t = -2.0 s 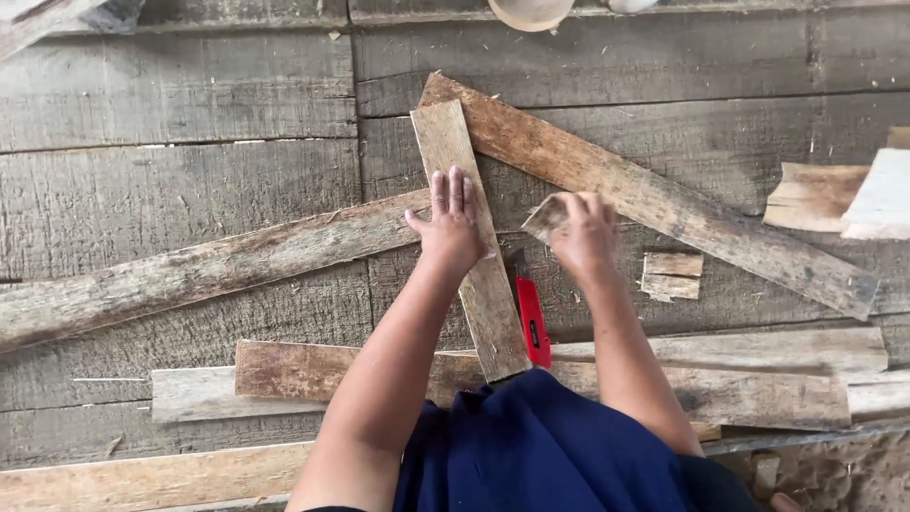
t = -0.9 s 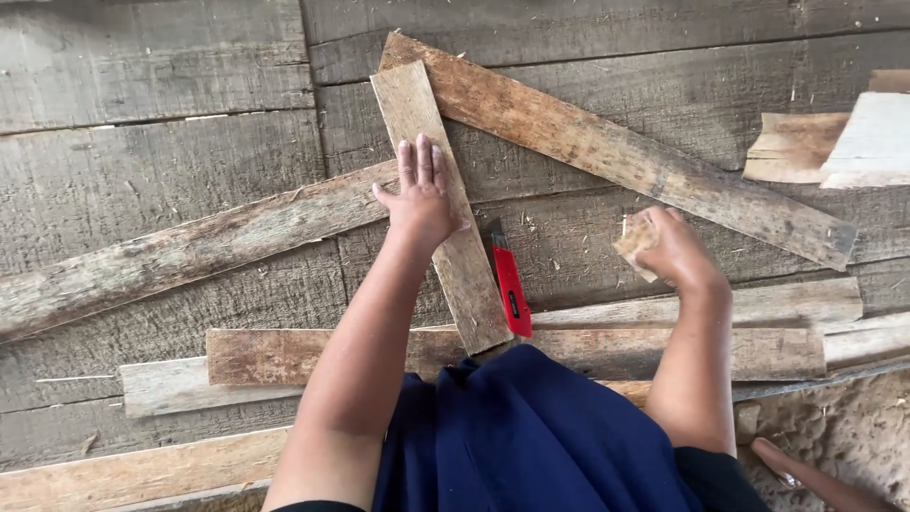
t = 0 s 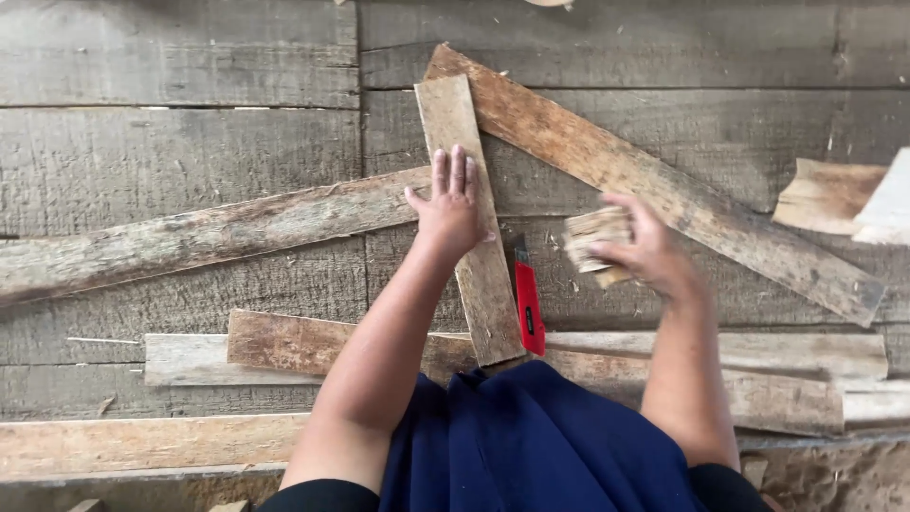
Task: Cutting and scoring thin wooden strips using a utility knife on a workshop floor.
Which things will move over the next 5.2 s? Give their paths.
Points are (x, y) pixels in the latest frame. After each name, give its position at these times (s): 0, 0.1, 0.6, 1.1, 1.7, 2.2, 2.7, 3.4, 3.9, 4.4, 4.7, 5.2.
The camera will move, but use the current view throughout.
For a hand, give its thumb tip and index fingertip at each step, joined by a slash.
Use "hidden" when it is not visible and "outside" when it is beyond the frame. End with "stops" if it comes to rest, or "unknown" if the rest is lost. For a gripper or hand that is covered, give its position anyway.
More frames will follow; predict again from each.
short light wooden guide slat: (473, 222) (474, 224) (484, 218) (478, 221) (441, 263) (509, 225) (412, 398) stops
long mottled grey-brown wood strip: (185, 240) (185, 240) (185, 240) (151, 242) (160, 233) (170, 240) (152, 252) (191, 284) (423, 237) (456, 229) (440, 203) (430, 100)
small wood offcut: (600, 233) (556, 214) hidden hidden hidden hidden hidden hidden hidden hidden hidden hidden
small stack of wood scraps: (599, 249) (557, 232) hidden hidden hidden hidden hidden hidden hidden hidden hidden hidden
left hand: (491, 233)/(470, 162) (492, 234)/(472, 162) (486, 225)/(480, 174) (377, 229)/(372, 173) (386, 243)/(377, 184) (320, 242)/(286, 250) (274, 247)/(286, 240) (201, 294)/(209, 267) (440, 243)/(439, 247) (392, 242)/(401, 244) (383, 220)/(386, 207) (375, 160)/(362, 130)
right hand: (594, 249)/(598, 196) (552, 240)/(544, 186) (498, 228)/(518, 209) (556, 176)/(604, 121) (457, 263)/(487, 208) (529, 183)/(538, 148) (463, 216)/(461, 181) (528, 210)/(525, 202) (528, 262)/(530, 182) (589, 253)/(590, 184) (573, 239)/(590, 163) (532, 148)/(527, 92)

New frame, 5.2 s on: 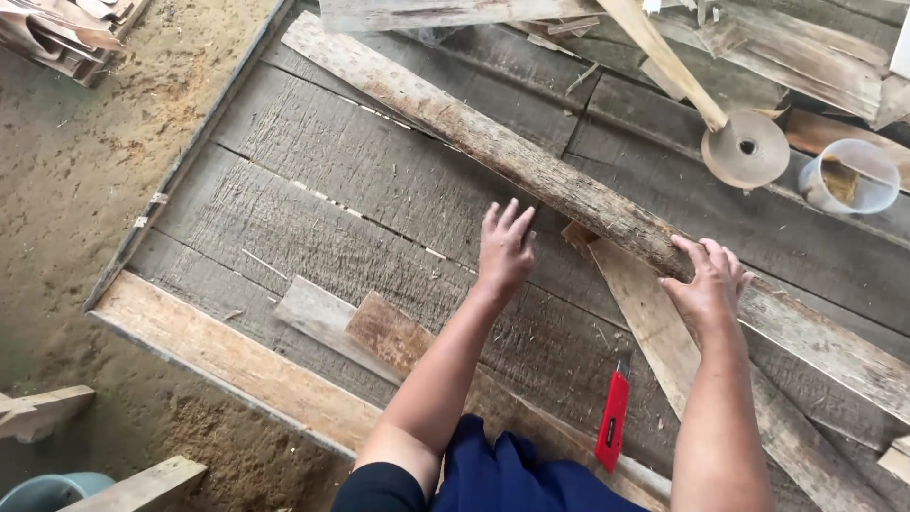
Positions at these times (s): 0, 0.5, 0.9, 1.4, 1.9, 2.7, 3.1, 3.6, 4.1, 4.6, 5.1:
short light wooden guide slat: (661, 334) (661, 334) (661, 334) (661, 334) (661, 334) (661, 334) (663, 367) (628, 341) stops
red utility knife: (613, 417) (613, 417) (613, 417) (613, 417) (613, 417) (613, 417) (613, 417) (609, 430) (661, 423) (625, 443) (686, 366)
long mottled grey-brown wood strip: (604, 213) (590, 128) (575, 108) (577, 126) stops
brown wood strip with dark stain: (555, 441) (555, 441) (555, 441) (555, 441) (555, 441) (555, 441) (555, 441) (555, 441) (641, 507) (655, 480) (684, 395)
pale whitish wood strip: (317, 313) (317, 313) (317, 313) (317, 313) (317, 313) (317, 313) (317, 313) (317, 313) (317, 313) (317, 313) (562, 403)
left hand: (530, 236)/(531, 210) (532, 156)/(522, 126) (529, 132)/(517, 107) (531, 133)/(519, 109) (523, 135)/(507, 106) (537, 214)/(535, 176) (553, 394)/(569, 365) (557, 444)/(570, 411) (549, 472)/(571, 424) (556, 432)/(567, 409) (536, 409)/(548, 375)
right hand: (660, 287)/(675, 242) (661, 204)/(673, 158) (663, 175)/(671, 152) (665, 187)/(678, 170) (671, 199)/(695, 187) (636, 300)/(657, 275) (633, 377)/(670, 335) (598, 438)/(627, 427) (650, 458)/(660, 445) (628, 474)/(639, 463) (678, 387)/(688, 381)

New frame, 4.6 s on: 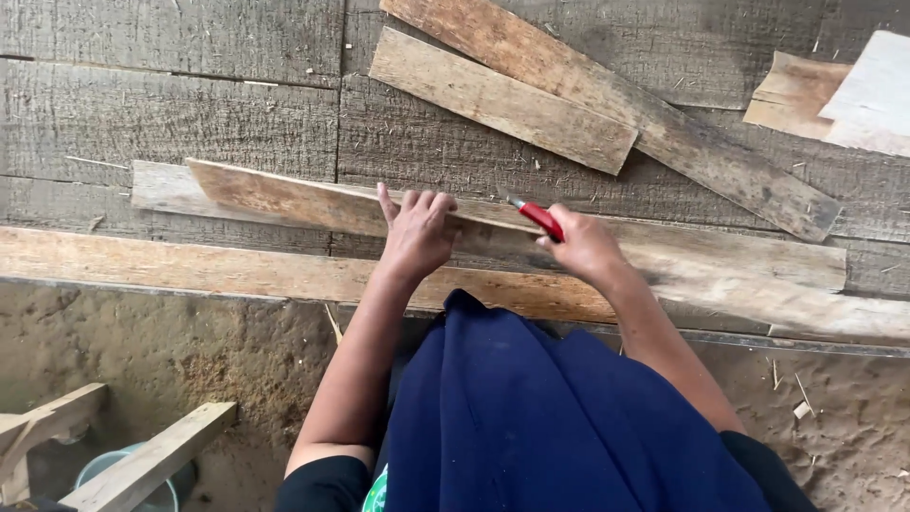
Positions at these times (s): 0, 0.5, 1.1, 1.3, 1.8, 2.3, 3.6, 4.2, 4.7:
red utility knife: (542, 219) (584, 114) (590, 129) (592, 129) (512, 216) (554, 213) (566, 135) (559, 142) (573, 120)
brown wood strip with dark stain: (512, 235) (550, 142) (555, 149) (538, 155) (523, 171) (523, 171) (530, 186) (532, 199) (542, 184)
pale whitish wood strip: (619, 232) (482, 209) (478, 220) (473, 231) (412, 232) (387, 234) (300, 250) (301, 283) (291, 293)
left hand: (451, 237)/(453, 210) (440, 226)/(439, 187) (443, 233)/(440, 201) (440, 233)/(440, 213) (379, 239)/(384, 212) (308, 217)/(323, 221) (513, 284)/(511, 233) (514, 271)/(510, 239) (527, 260)/(529, 221)
right hand: (541, 245)/(550, 231) (571, 138)/(579, 126) (571, 149)/(583, 136) (584, 153)/(603, 134) (537, 244)/(532, 214) (568, 228)/(576, 215) (569, 166)/(584, 152) (563, 180)/(576, 169) (575, 160)/(577, 165)

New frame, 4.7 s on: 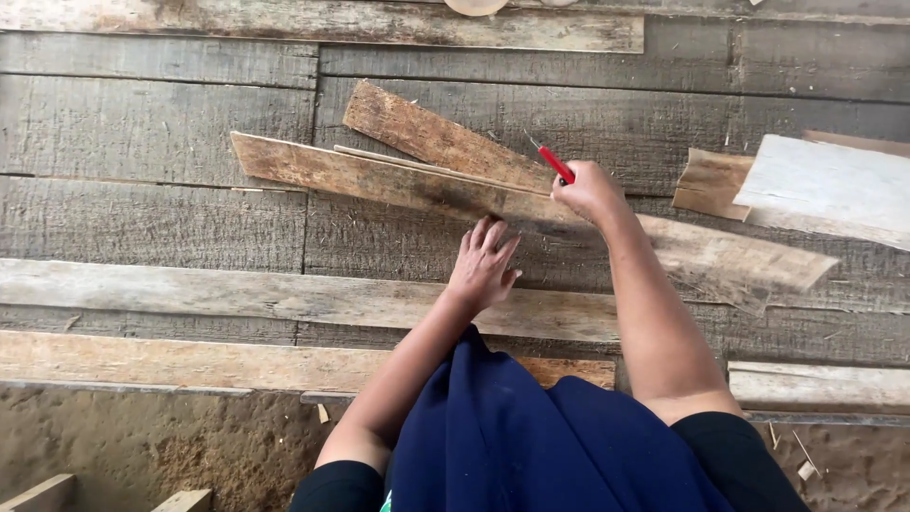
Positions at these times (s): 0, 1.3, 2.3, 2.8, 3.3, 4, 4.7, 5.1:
short light wooden guide slat: (452, 174) (549, 277) (559, 290) (557, 299) (545, 310) (545, 295) (536, 302) (535, 299)
red utility knife: (557, 165) (604, 359) (586, 372) (581, 382) (571, 376) (575, 372) (566, 377) (597, 334)
brown wood strip with dark stain: (529, 209) (489, 168) stops
pale whitish wood strip: (306, 297) (325, 252) (355, 242) stops
left hand: (517, 273)/(517, 238) (510, 306)/(517, 255) (550, 293)/(560, 255) (552, 293)/(562, 253) (550, 297)/(553, 255) (549, 296)/(551, 253) (542, 311)/(545, 256) (535, 314)/(541, 256)
right hand: (557, 190)/(560, 196) (583, 362)/(587, 363) (563, 378)/(566, 379) (561, 390)/(562, 377) (552, 390)/(552, 378) (555, 387)/(556, 380) (548, 395)/(549, 388) (589, 333)/(589, 341)

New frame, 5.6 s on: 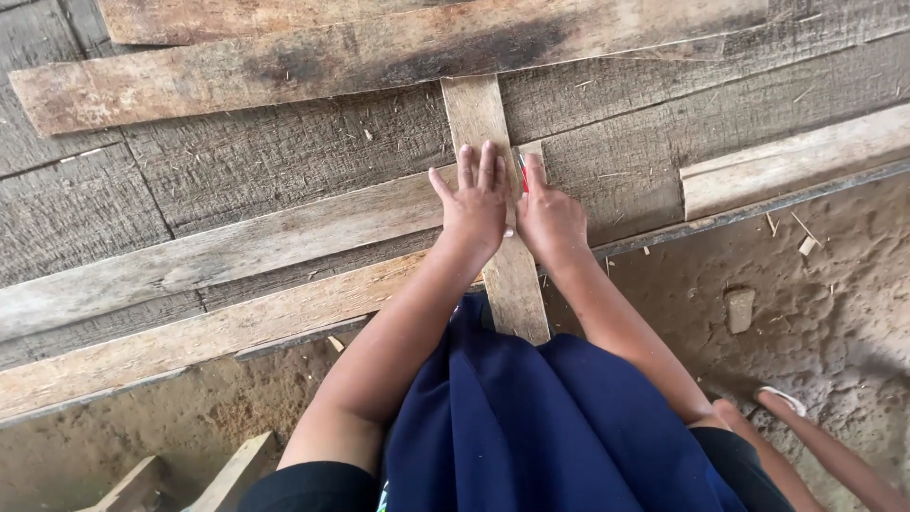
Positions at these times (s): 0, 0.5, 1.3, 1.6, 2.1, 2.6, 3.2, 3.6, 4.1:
short light wooden guide slat: (496, 210) (500, 206) (505, 205) (503, 204) (506, 202) (504, 204) (507, 203) (509, 199) (508, 194)
red utility knife: (526, 182) (526, 187) (541, 178) (532, 188) (537, 219) (540, 217) (531, 179) (532, 183) (540, 215)
left hand: (498, 226)/(497, 162) (479, 207)/(501, 161) (473, 205)/(502, 156) (476, 205)/(501, 154) (486, 215)/(502, 153) (493, 229)/(498, 152) (491, 224)/(504, 157) stops
right hand: (528, 197)/(532, 156) (529, 199)/(531, 154) (541, 185)/(535, 149) (527, 194)/(531, 152) (538, 233)/(540, 189) (545, 235)/(545, 186) (534, 186)/(525, 145) (532, 192)/(528, 151) (541, 226)/(537, 182)

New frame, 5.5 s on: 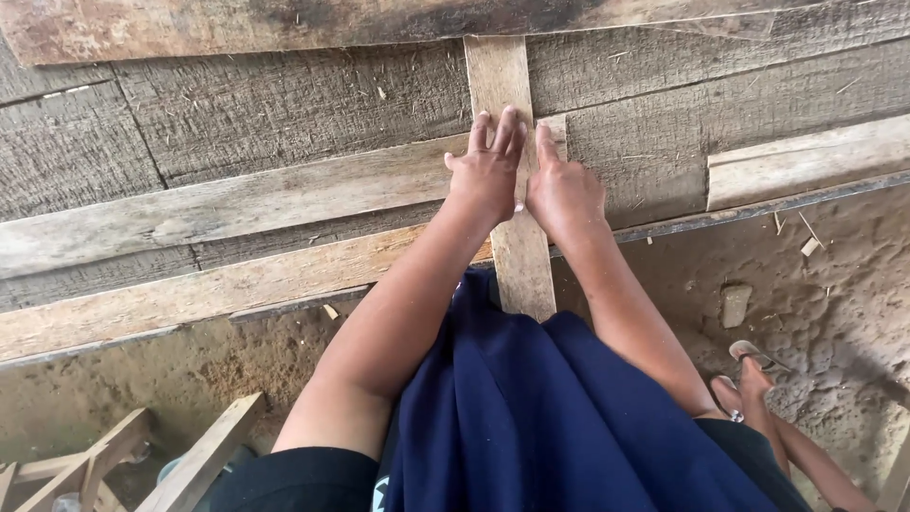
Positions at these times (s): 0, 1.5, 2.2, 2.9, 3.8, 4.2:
short light wooden guide slat: (512, 178) (506, 178) (503, 163) (503, 144) (461, 158) (479, 164)
red utility knife: (540, 168) (534, 155) (530, 163) (536, 140) (611, 88) (611, 88)
pale whitish wood strip: (239, 205) (239, 205) (239, 205) (239, 205) (123, 183) (94, 177)
left hand: (499, 202)/(515, 130) (505, 203)/(508, 124) (494, 200)/(508, 121) (504, 179)/(506, 101) (425, 165)/(434, 101) (378, 152)/(380, 111)
right hand: (542, 176)/(540, 131) (535, 166)/(530, 119) (533, 175)/(533, 124) (538, 157)/(538, 112) (475, 246)/(506, 210) (513, 188)/(514, 177)

